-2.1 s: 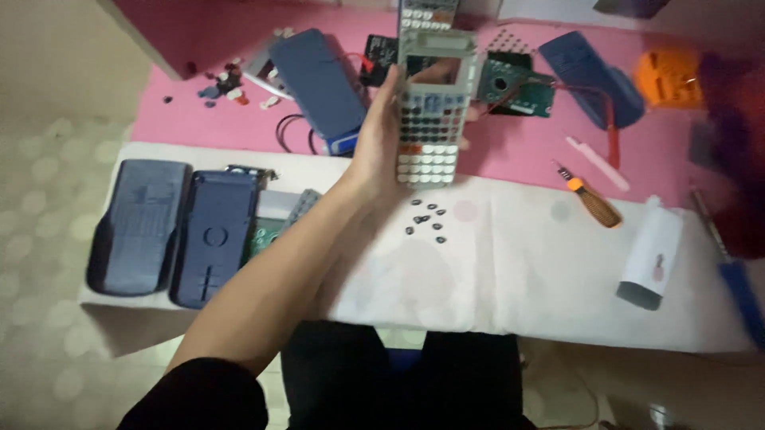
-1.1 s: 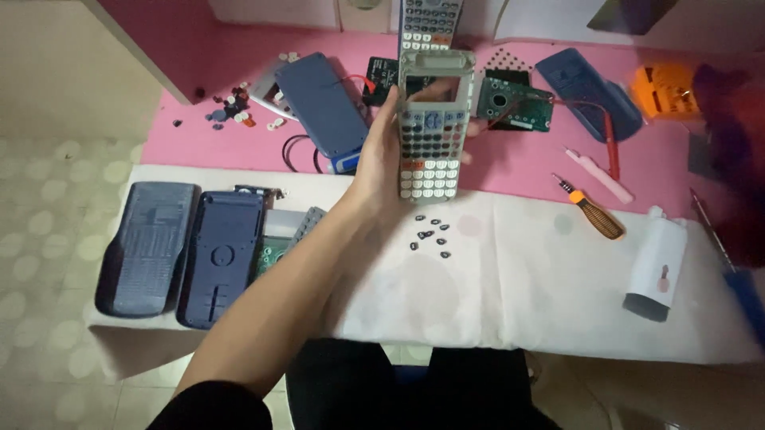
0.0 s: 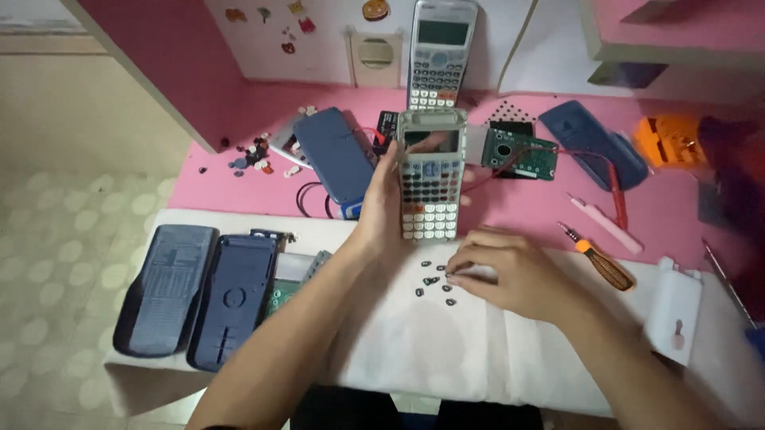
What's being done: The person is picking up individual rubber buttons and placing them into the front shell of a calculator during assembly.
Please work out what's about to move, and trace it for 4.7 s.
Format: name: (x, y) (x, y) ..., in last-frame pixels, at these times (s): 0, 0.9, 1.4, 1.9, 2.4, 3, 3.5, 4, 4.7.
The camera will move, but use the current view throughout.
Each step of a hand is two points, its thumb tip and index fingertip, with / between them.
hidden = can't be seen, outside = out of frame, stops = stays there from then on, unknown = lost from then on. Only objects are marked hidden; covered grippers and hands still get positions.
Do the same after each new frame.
small black rubber button: (449, 274) (460, 256) (453, 266) stops
right hand: (454, 279)/(450, 269) (467, 262)/(459, 252) (458, 271)/(448, 265) (656, 218)/(606, 176) outside/(674, 179) outside/(736, 128) outside outside/(733, 94) (460, 282)/(454, 267)

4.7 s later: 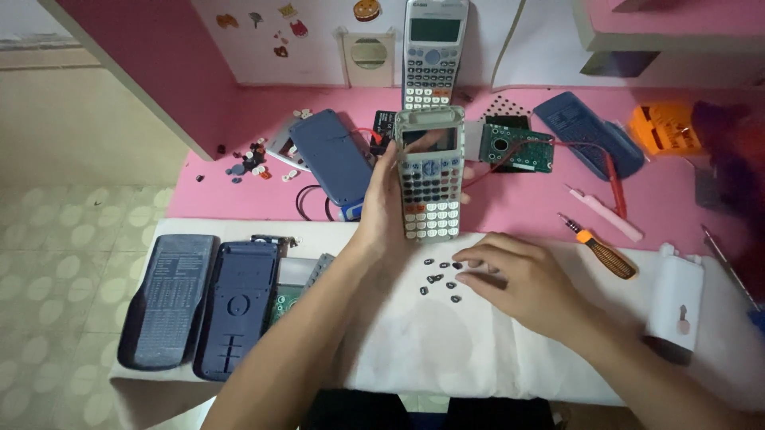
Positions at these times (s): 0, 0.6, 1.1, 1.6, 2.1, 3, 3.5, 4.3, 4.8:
small black rubber button: (457, 265) (486, 163) (493, 155) (469, 169) (463, 171) (465, 175) hidden hidden hidden
left hand: (389, 145)/(442, 131) (388, 145)/(441, 133) (394, 140)/(447, 131) (399, 144)/(451, 135) (403, 143)/(451, 131) (401, 145)/(451, 135) (407, 144)/(453, 135) stops
right hand: (462, 278)/(455, 263) (486, 172)/(490, 152) (501, 166)/(492, 154) (466, 180)/(473, 168) (464, 174)/(468, 166) (479, 174)/(484, 168) (469, 183)/(483, 167) (470, 185)/(471, 174) (465, 180)/(467, 168)

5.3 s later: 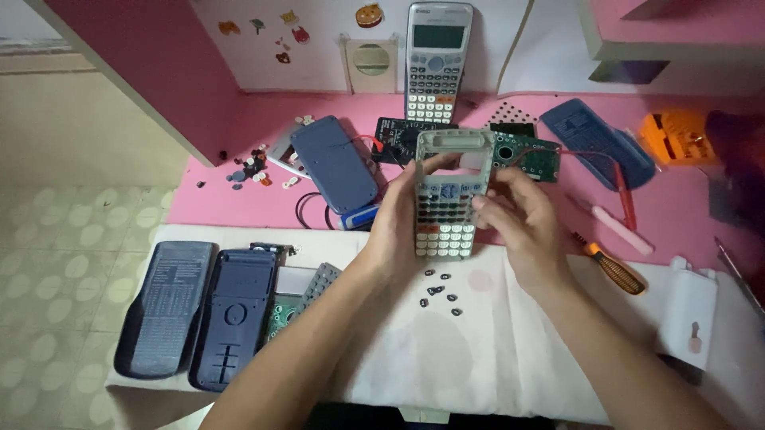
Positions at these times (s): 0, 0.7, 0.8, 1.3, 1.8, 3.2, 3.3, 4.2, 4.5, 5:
gray calculator front shell: (449, 195) (422, 176) (424, 176) (426, 178) (428, 182) (426, 178) (426, 178) (426, 180) (426, 181) (434, 187)
small black rubber button: (445, 276) (445, 276) (445, 276) (442, 276) (461, 220) (433, 284) stops
small black rubber button: (439, 289) (439, 289) (439, 289) (439, 289) (439, 289) (439, 289) (439, 289) (479, 200) (480, 202) (461, 211)
left hand: (416, 166)/(461, 152) (382, 149)/(428, 132) (383, 150)/(428, 132) (386, 150)/(433, 132) (389, 150)/(435, 135) (388, 151)/(432, 133) (387, 150)/(431, 133) (381, 152)/(428, 136) (384, 152)/(429, 137) (395, 156)/(442, 144)
right hand: (476, 200)/(480, 181) (467, 275)/(455, 262) (462, 278)/(452, 266) (446, 284)/(440, 275) (462, 228)/(462, 216) (447, 292)/(436, 287) (447, 294)/(436, 288) (482, 205)/(472, 191) (480, 207)/(478, 191) (466, 220)/(465, 206)

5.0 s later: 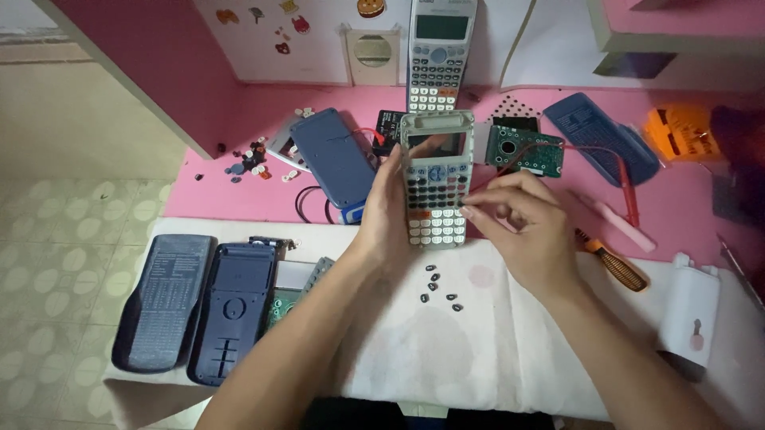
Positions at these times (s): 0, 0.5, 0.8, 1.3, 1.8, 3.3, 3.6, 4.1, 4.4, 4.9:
gray calculator front shell: (436, 179) (436, 181) (439, 180) (442, 188) (443, 190) (439, 186) (438, 185) (440, 183) (444, 187) (449, 191)
small black rubber button: (457, 307) (457, 307) (457, 307) (457, 307) (457, 307) (457, 310) (473, 219) (472, 204) (463, 205) hidden
left hand: (397, 147)/(445, 136) (396, 149)/(443, 137) (399, 145)/(445, 137) (409, 141)/(473, 151) (401, 149)/(465, 146) (398, 147)/(461, 145) (399, 145)/(460, 145) (397, 144)/(461, 143) (407, 149)/(462, 147) (407, 151)/(465, 147)
right hand: (468, 213)/(468, 199) (471, 213)/(473, 195) (469, 211)/(484, 188) (468, 215)/(481, 194) (472, 215)/(489, 195) (455, 313)/(451, 305) (473, 234)/(470, 224) (476, 213)/(472, 196) (465, 213)/(465, 199) (465, 211)/(476, 201)

